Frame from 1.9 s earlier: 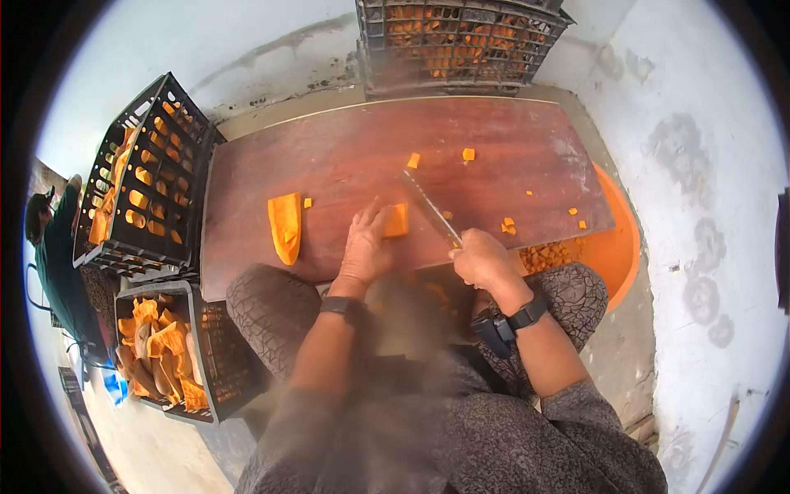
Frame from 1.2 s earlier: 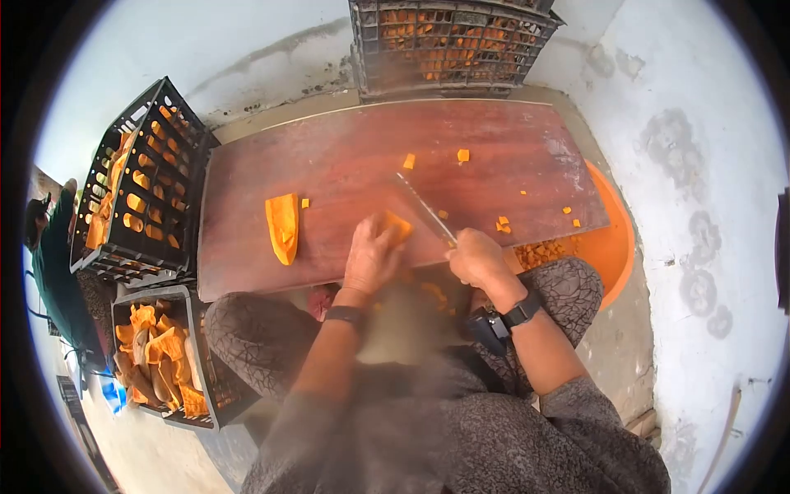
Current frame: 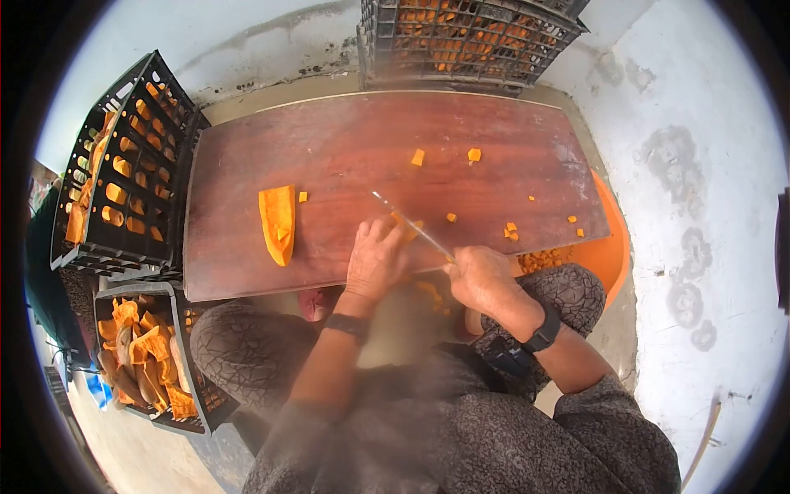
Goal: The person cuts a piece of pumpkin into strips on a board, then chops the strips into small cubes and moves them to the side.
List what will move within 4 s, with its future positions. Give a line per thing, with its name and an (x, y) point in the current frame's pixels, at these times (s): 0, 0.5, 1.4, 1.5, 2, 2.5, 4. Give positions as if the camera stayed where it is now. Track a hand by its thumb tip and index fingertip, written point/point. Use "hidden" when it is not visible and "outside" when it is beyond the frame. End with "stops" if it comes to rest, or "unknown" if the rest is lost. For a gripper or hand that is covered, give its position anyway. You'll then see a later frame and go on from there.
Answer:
steel cleaver: (415, 227) (415, 224) (389, 213) (388, 211) (372, 200) (393, 211) (379, 214)
right hand: (447, 270)/(459, 271) (449, 268)/(459, 270) (426, 251)/(433, 247) (432, 248)/(432, 245) (411, 239)/(414, 234) (435, 253)/(445, 253) (423, 249)/(426, 243)

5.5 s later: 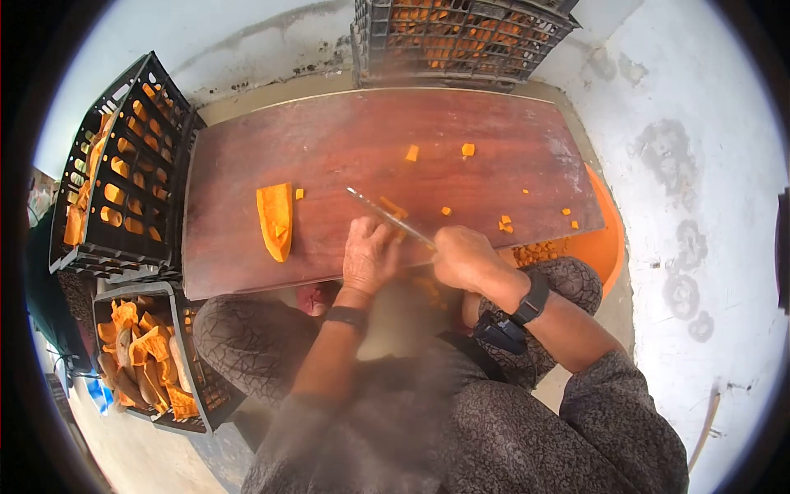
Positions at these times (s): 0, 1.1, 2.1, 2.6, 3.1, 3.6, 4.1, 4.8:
steel cleaver: (394, 219) (375, 215) (383, 201) (391, 219) (392, 218) (383, 214) (371, 189) (414, 185)
right hand: (440, 258)/(446, 256) (422, 248)/(424, 243) (426, 239)/(435, 237) (432, 258)/(443, 257) (437, 259)/(441, 255) (429, 255)/(430, 251) (403, 232)/(406, 230) (443, 234)/(446, 246)

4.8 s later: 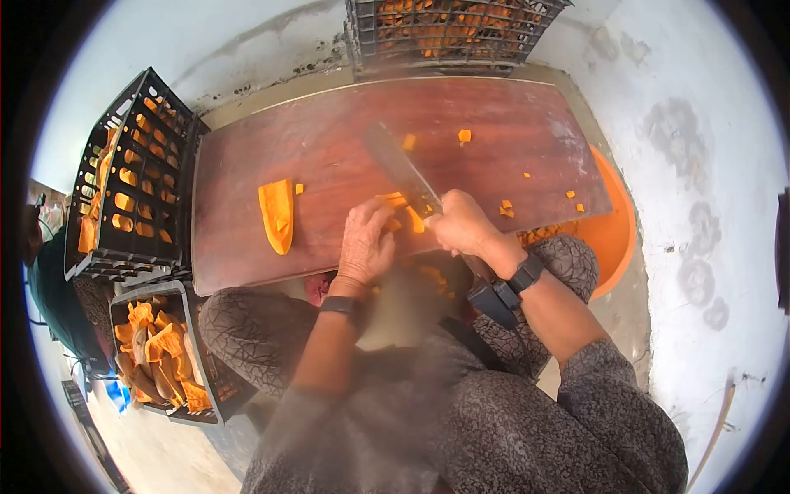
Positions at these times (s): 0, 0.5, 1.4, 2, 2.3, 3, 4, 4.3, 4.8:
steel cleaver: (405, 173) (406, 190) (451, 172) (439, 188) (436, 190) (432, 193) (435, 188) (430, 193) (430, 211)
curved pumpkin strip: (393, 199) (389, 203) (380, 193) (376, 187) (369, 180) stops
short pumpkin strip: hidden hidden hidden hidden (374, 215) (386, 229) (421, 214) (420, 212) hidden
left hand: (381, 233)/(392, 211) (378, 234)/(379, 215) (434, 230)/(441, 209) (388, 210)/(383, 191) (380, 222)/(367, 198) (379, 242)/(377, 221) (414, 227)/(417, 213) stops
right hand: (436, 220)/(440, 232) (435, 240)/(442, 246) (463, 224)/(469, 227) (454, 233)/(465, 236) (454, 233)/(463, 239) (453, 232)/(463, 240) (451, 237)/(463, 240) (449, 240)/(464, 243) (450, 257)/(464, 262)

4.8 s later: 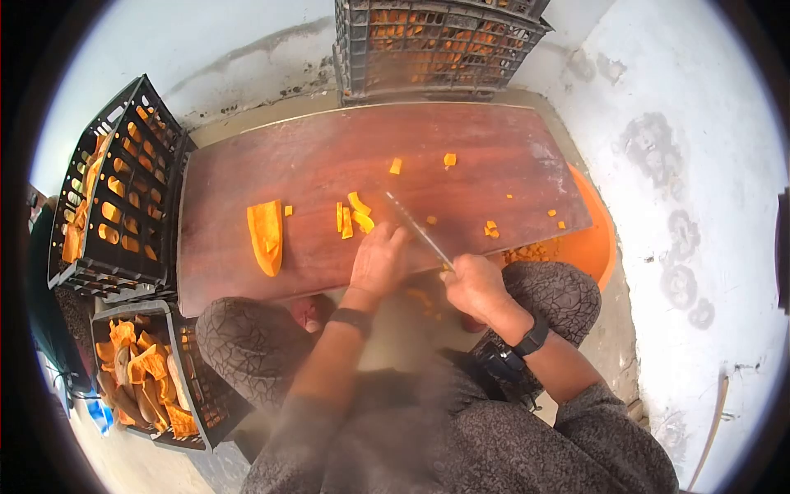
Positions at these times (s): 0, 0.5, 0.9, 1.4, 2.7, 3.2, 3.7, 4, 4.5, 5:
steel cleaver: (421, 232) (416, 227) (392, 209) (420, 213) (408, 197) (415, 222) (415, 233) (403, 222) (421, 203) (418, 226)
left hand: (404, 246)/(406, 236) (401, 251)/(405, 235) (403, 248)/(406, 238) (401, 246)/(403, 233) (399, 247)/(402, 239) (402, 243)/(403, 237) (395, 245)/(397, 237) (395, 244)/(397, 238) (396, 240)/(399, 226) (372, 232)/(369, 221)
right hand: (442, 276)/(455, 281) (448, 274)/(456, 275) (428, 253)/(431, 250) (441, 259)/(451, 269) (427, 248)/(427, 253) (439, 267)/(453, 284) (439, 281)/(452, 291) (439, 272)/(441, 281) (433, 253)/(435, 259) (432, 273)/(440, 283)

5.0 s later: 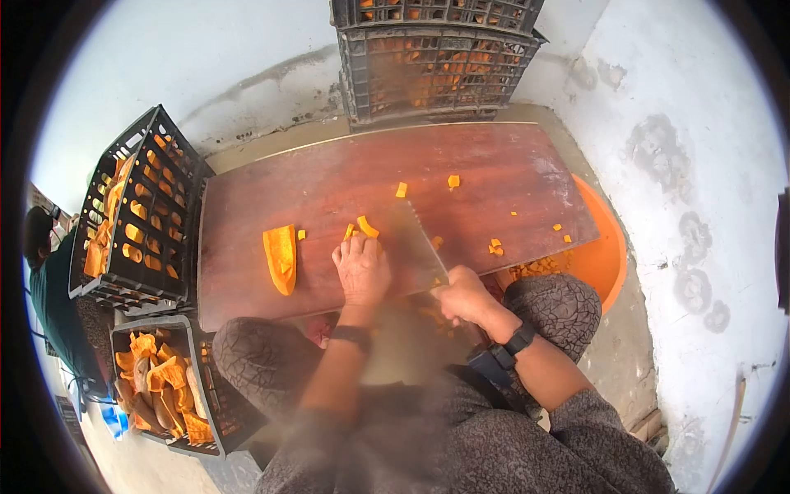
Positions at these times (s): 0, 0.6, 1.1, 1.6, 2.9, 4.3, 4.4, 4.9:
steel cleaver: (420, 247) (428, 241) (428, 242) (425, 249) (433, 245) (434, 239) (427, 244) (421, 250)
thick pumpkin strip: (376, 245) (387, 249) (403, 255) hidden (413, 255) (411, 253) (409, 253) hidden
left hand: (379, 253)/(375, 243) (385, 261)/(387, 253) (401, 270)/(403, 261) (401, 281)/(413, 252) (404, 265)/(406, 260) stops
right hand: (434, 291)/(443, 301) (446, 284)/(456, 294) (443, 287)/(455, 297) (446, 294)/(457, 299) (451, 291)/(458, 306) (446, 288)/(455, 301) (444, 293)/(453, 306) (444, 298)/(454, 308)

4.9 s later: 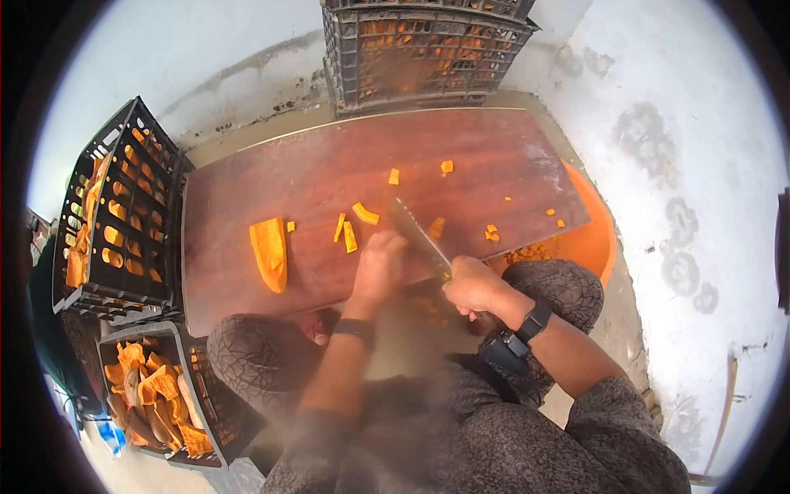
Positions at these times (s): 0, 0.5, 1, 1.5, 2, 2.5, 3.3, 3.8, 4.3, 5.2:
steel cleaver: (421, 238) (423, 214) (429, 234) (430, 237) (434, 236) (423, 238) (408, 224) (411, 230) stops
curved pumpkin strip: (364, 215) (364, 215) (364, 215) (347, 226) stops
straight pumpkin strip: (349, 236) (349, 236) (368, 239) (386, 242) (405, 246) (406, 249) (408, 246) (408, 250) hidden hidden
left hand: (398, 251)/(404, 246) (400, 253)/(406, 242) (354, 237)/(357, 226) (392, 231)/(389, 217) (400, 257)/(401, 244) (407, 263)/(409, 250) (404, 261)/(407, 248) (404, 261)/(404, 247) (402, 262)/(404, 251) (400, 261)/(403, 254)
right hand: (447, 287)/(458, 297) (437, 266)/(442, 272) (442, 286)/(447, 299) (443, 281)/(450, 293) (443, 285)/(451, 299) (444, 282)/(455, 284) (442, 272)/(445, 280) (439, 271)/(445, 271) (433, 277)/(444, 279) (435, 274)/(443, 284)

